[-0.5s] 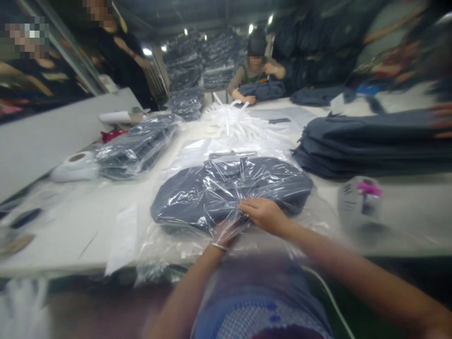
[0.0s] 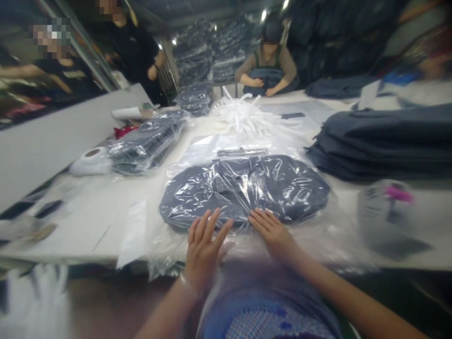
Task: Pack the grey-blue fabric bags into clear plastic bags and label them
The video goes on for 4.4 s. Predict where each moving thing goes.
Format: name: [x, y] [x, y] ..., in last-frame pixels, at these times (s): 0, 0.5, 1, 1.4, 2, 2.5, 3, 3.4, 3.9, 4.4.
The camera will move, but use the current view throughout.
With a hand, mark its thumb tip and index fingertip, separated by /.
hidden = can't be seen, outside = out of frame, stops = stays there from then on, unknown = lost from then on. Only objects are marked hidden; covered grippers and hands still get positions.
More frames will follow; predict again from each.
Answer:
left hand: [221, 243]/[230, 227] [200, 255]/[215, 247] [198, 212]/[198, 199] [197, 212]/[194, 195] [202, 231]/[213, 223] [212, 243]/[212, 239] [212, 245]/[209, 244] [206, 242]/[211, 235] [170, 245]/[182, 235] [181, 211]/[180, 218]
right hand: [265, 231]/[248, 220] [283, 259]/[266, 249] [271, 197]/[271, 183] [286, 208]/[290, 191] [289, 254]/[275, 245] [295, 268]/[281, 261] [292, 230]/[283, 230] [278, 199]/[278, 203] [278, 200]/[280, 204] [275, 198]/[282, 205]

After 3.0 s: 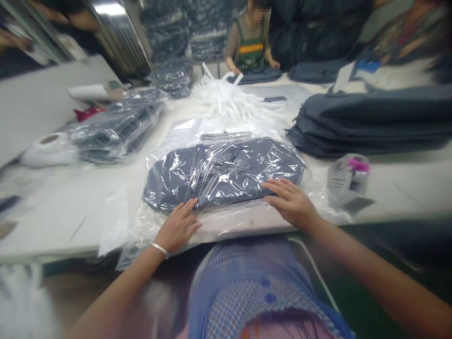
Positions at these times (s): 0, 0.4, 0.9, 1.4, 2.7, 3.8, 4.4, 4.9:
grey-blue fabric bag in clear plastic bag: [226, 174] [226, 173] [228, 173] [230, 171] [218, 176] [212, 176] [211, 176] [208, 171]
left hand: [199, 224]/[196, 223] [192, 221]/[198, 214] [156, 227]/[167, 217] [164, 194]/[164, 202] [238, 193]/[240, 184] [232, 191]/[233, 182] stops
right hand: [271, 201]/[264, 202] [259, 177]/[260, 181] [260, 178]/[262, 182] [257, 176]/[263, 183] [252, 172]/[261, 178] [299, 161]/[303, 170] [284, 181]/[279, 171] [338, 178]/[338, 170]

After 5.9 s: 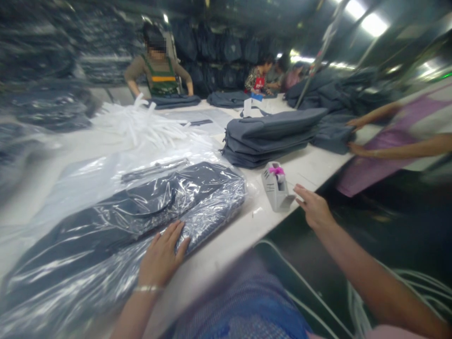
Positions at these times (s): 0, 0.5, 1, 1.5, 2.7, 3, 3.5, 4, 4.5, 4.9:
right hand: [294, 189]/[295, 190] [293, 213]/[292, 216] [269, 201]/[272, 201] [228, 190]/[232, 187] [225, 185]/[228, 180] [226, 171]/[229, 171] [284, 179]/[287, 181] [296, 191]/[295, 191] [295, 211]/[294, 213] [248, 195]/[253, 195]

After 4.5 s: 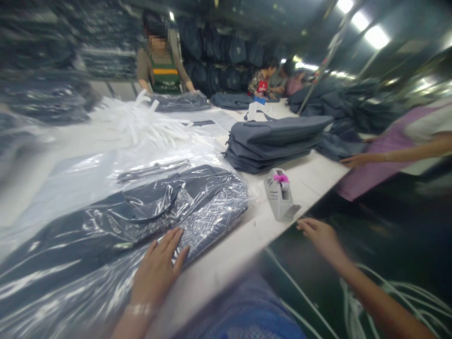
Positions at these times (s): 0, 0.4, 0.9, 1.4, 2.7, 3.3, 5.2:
grey-blue fabric bag in clear plastic bag: [140, 231] [144, 231] [149, 232] [150, 234] [171, 221] [177, 218] [152, 233]
left hand: [186, 250]/[182, 230] [187, 250]/[183, 231] [186, 252]/[183, 231] [186, 252]/[184, 230] [43, 319]/[36, 326] [64, 297]/[60, 306] [63, 297]/[57, 306]
right hand: [299, 222]/[298, 224] [253, 204]/[257, 204] [230, 196]/[234, 190] [227, 195]/[231, 185] [210, 211]/[202, 196] [215, 201]/[203, 193] [262, 230]/[254, 232]

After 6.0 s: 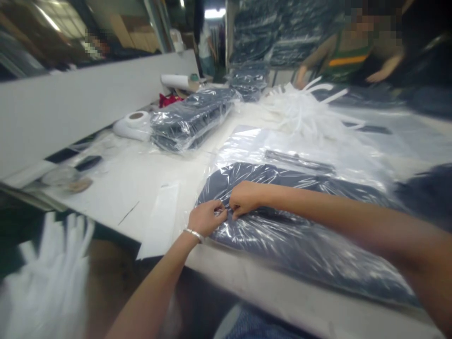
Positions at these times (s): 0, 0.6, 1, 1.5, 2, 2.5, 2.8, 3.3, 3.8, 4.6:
grey-blue fabric bag in clear plastic bag: [290, 218] [301, 217] [299, 217] [300, 210] [307, 156] [332, 227] [320, 225] [312, 215] stops
small white label sticker: hidden hidden hidden hidden hidden hidden hidden hidden [169, 195] [175, 206]
left hand: [226, 211]/[223, 214] [224, 207]/[222, 209] [254, 223]/[256, 210] [278, 224]/[292, 215] [290, 116]/[261, 125] unknown
right hand: [234, 219]/[239, 212] [276, 226]/[281, 241] [338, 293]/[324, 284] [324, 261]/[326, 248] [415, 196]/[358, 176] [354, 152]/[348, 165] [329, 162]/[324, 162] [193, 200]/[192, 195] [179, 195]/[181, 194] [177, 211]/[179, 210]

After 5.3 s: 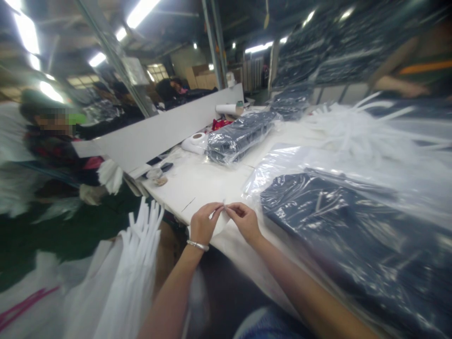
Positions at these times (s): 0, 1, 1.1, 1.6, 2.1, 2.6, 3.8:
small white label sticker: [224, 204] [231, 201] [248, 201] [327, 224] [362, 241] [388, 232] [370, 236]
left hand: [223, 208]/[224, 206] [223, 203]/[222, 202] [242, 208]/[242, 205] [323, 228]/[319, 212] [367, 237]/[353, 216] [383, 224]/[379, 207] [363, 229]/[375, 213]
right hand: [227, 210]/[227, 209] [239, 213]/[238, 201] [251, 216]/[252, 204] [340, 230]/[335, 223] [378, 250]/[368, 247] [404, 236]/[406, 226] [382, 240]/[380, 228]

